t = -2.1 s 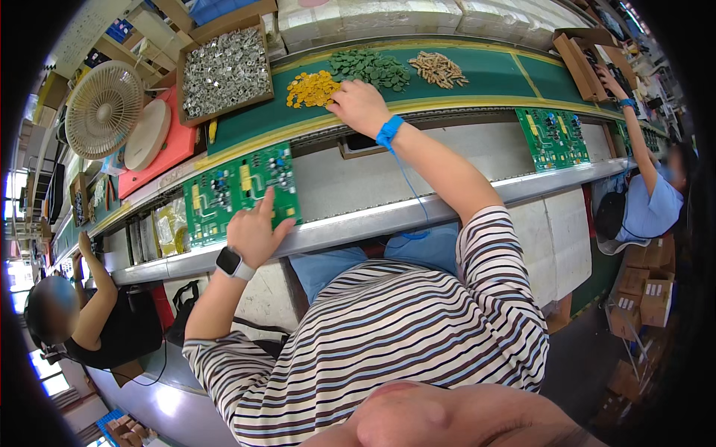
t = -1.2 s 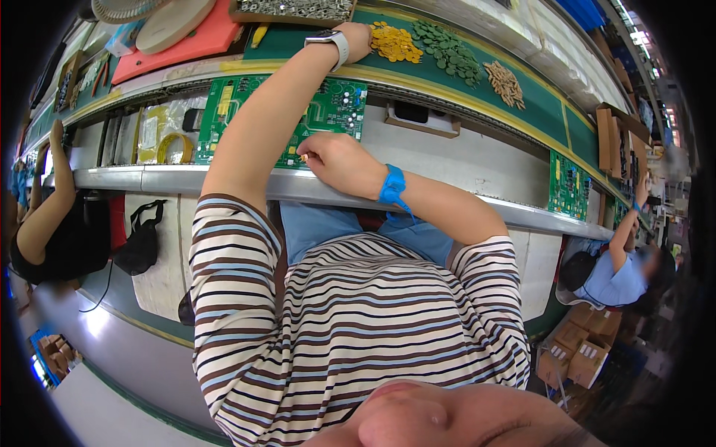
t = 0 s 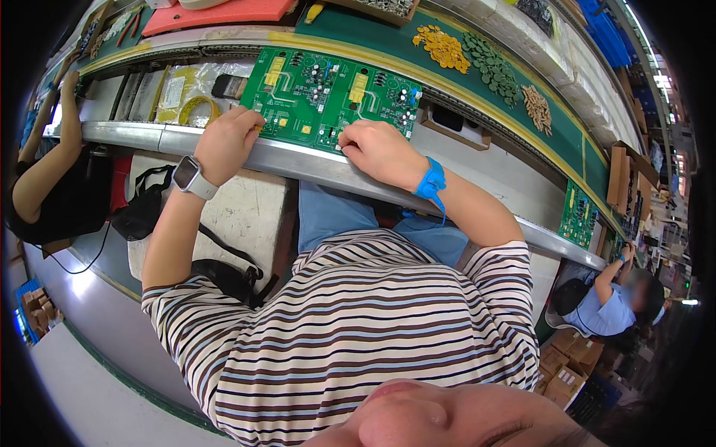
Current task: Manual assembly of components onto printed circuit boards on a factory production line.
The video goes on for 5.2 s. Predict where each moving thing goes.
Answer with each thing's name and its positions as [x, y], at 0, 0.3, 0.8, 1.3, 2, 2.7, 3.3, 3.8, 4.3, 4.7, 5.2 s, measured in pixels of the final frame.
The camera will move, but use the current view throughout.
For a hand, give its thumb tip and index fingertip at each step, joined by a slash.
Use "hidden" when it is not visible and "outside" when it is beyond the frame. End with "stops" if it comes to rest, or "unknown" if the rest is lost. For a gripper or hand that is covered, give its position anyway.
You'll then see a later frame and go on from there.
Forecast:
left hand: [254, 130]/[259, 122] [251, 128]/[254, 124] [252, 128]/[255, 124] [254, 127]/[257, 121] [256, 127]/[259, 122] [257, 130]/[260, 125] [262, 131]/[264, 128] [264, 132]/[266, 128] [266, 132]/[269, 128] [269, 132]/[269, 131] [285, 106]/[280, 105]
right hand: [348, 148]/[347, 146] [349, 150]/[347, 145] [352, 150]/[353, 148] [353, 149]/[353, 148] [353, 150]/[350, 146] [360, 152]/[361, 147] [364, 149]/[363, 144] [374, 152]/[368, 148] [371, 159]/[372, 156] [371, 162]/[373, 158] [384, 7]/[384, 3]

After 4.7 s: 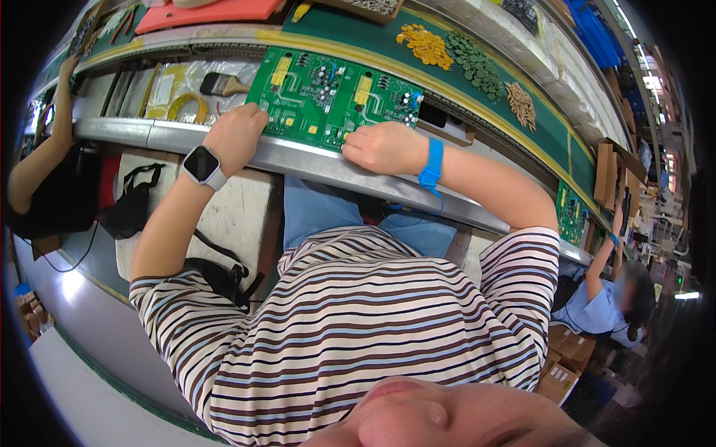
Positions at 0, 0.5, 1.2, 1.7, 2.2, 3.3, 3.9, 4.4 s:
left hand: [256, 128]/[257, 126] [273, 101]/[268, 100] outside [319, 40]/[318, 33] [268, 110]/[270, 104] [438, 53]/[436, 46] [395, 43]/[404, 35] [268, 92]/[270, 78]
right hand: [358, 157]/[359, 153] [373, 6]/[372, 2] outside [357, 139]/[356, 126] [354, 136]/[360, 133] [468, 71]/[470, 72] [453, 73]/[451, 60] [368, 124]/[364, 117]

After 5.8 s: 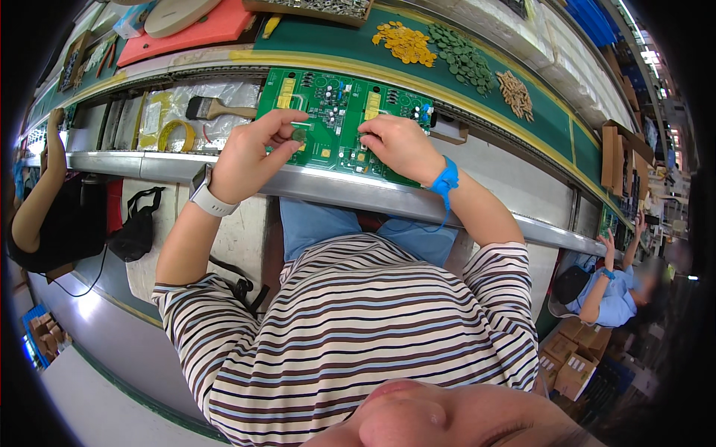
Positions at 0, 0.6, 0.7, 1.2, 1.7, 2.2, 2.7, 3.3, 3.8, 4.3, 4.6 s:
left hand: [294, 146]/[303, 116] [291, 147]/[300, 121] [290, 146]/[297, 123] [258, 123]/[261, 107] [264, 122]/[269, 109] [264, 122]/[267, 109] [267, 118]/[269, 107] [252, 116]/[256, 104] [252, 117]/[257, 106] [251, 112]/[258, 102] [372, 92]/[389, 71]
right hand: [364, 141]/[362, 132] [516, 96]/[525, 82] [524, 111]/[532, 102] [526, 110]/[526, 107] [518, 112]/[520, 110] [513, 119]/[517, 113] [515, 115]/[520, 106] [520, 101]/[524, 98] [518, 101]/[522, 99] [522, 96]/[526, 92] [429, 96]/[429, 78]

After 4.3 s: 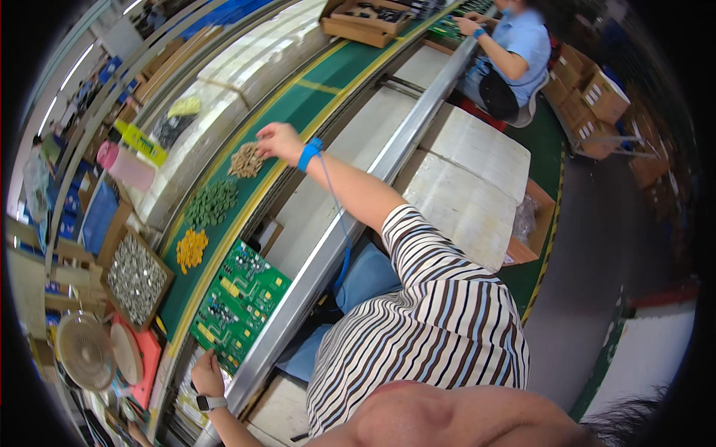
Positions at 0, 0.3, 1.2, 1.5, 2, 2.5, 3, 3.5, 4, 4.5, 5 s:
left hand: [212, 359]/[209, 351] [213, 296]/[202, 279] [197, 293]/[197, 290] [195, 305]/[195, 299] [196, 306]/[194, 298] [196, 305]/[192, 298] [200, 305]/[198, 298] [213, 302]/[210, 295] [224, 295]/[220, 290] stops
right hand: [258, 145]/[257, 137] [225, 255]/[214, 248] [252, 249]/[249, 246] [259, 241]/[255, 240] [260, 239]/[257, 237] [262, 236]/[259, 235] [261, 236]/[257, 234] [262, 236]/[256, 228] [276, 249]/[266, 241] stops

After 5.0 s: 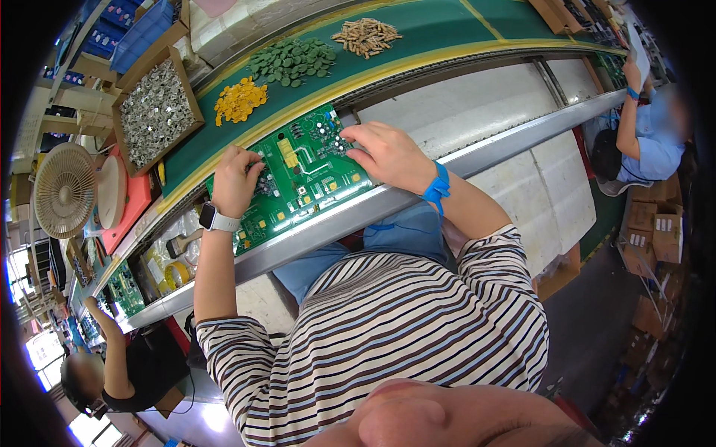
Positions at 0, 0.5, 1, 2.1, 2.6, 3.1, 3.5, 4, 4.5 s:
white printed diagram sheet: [638, 50] [638, 50] [638, 50] [638, 50] [638, 50] [638, 50] [638, 50] [638, 50] [556, 134]
left hand: [260, 166]/[256, 161] [255, 164]/[254, 157] [229, 202]/[218, 175] [236, 233]/[206, 217] stops
right hand: [352, 153]/[348, 136] [341, 157]/[337, 139] [335, 147]/[333, 131] [335, 137]/[334, 123] [333, 136]/[333, 121] [333, 134]/[333, 120] [334, 133]/[334, 120] [401, 148]/[414, 132] [580, 158]/[584, 150]

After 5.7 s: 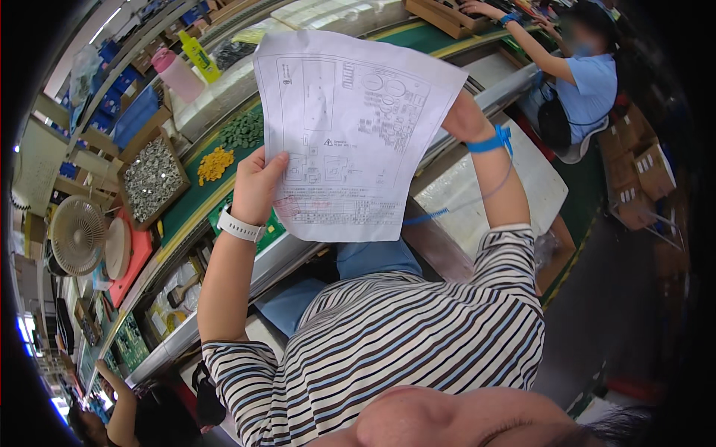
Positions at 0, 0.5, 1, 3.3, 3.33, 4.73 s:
green printed circuit board: [248, 218] [248, 218] [248, 218] [147, 334] [148, 328] hidden
white printed diagram sheet: [349, 134] [341, 125] [347, 128] outside stops
left hand: [286, 154]/[294, 151] [282, 151]/[289, 145] [296, 156]/[297, 141] [172, 333]/[152, 328] [172, 333]/[151, 328] [200, 192]/[200, 190]
right hand: [441, 78]/[403, 77] [400, 137]/[384, 110] [401, 118]/[390, 111] [496, 39]/[490, 38] [475, 33]/[467, 33] [310, 137]/[306, 133]

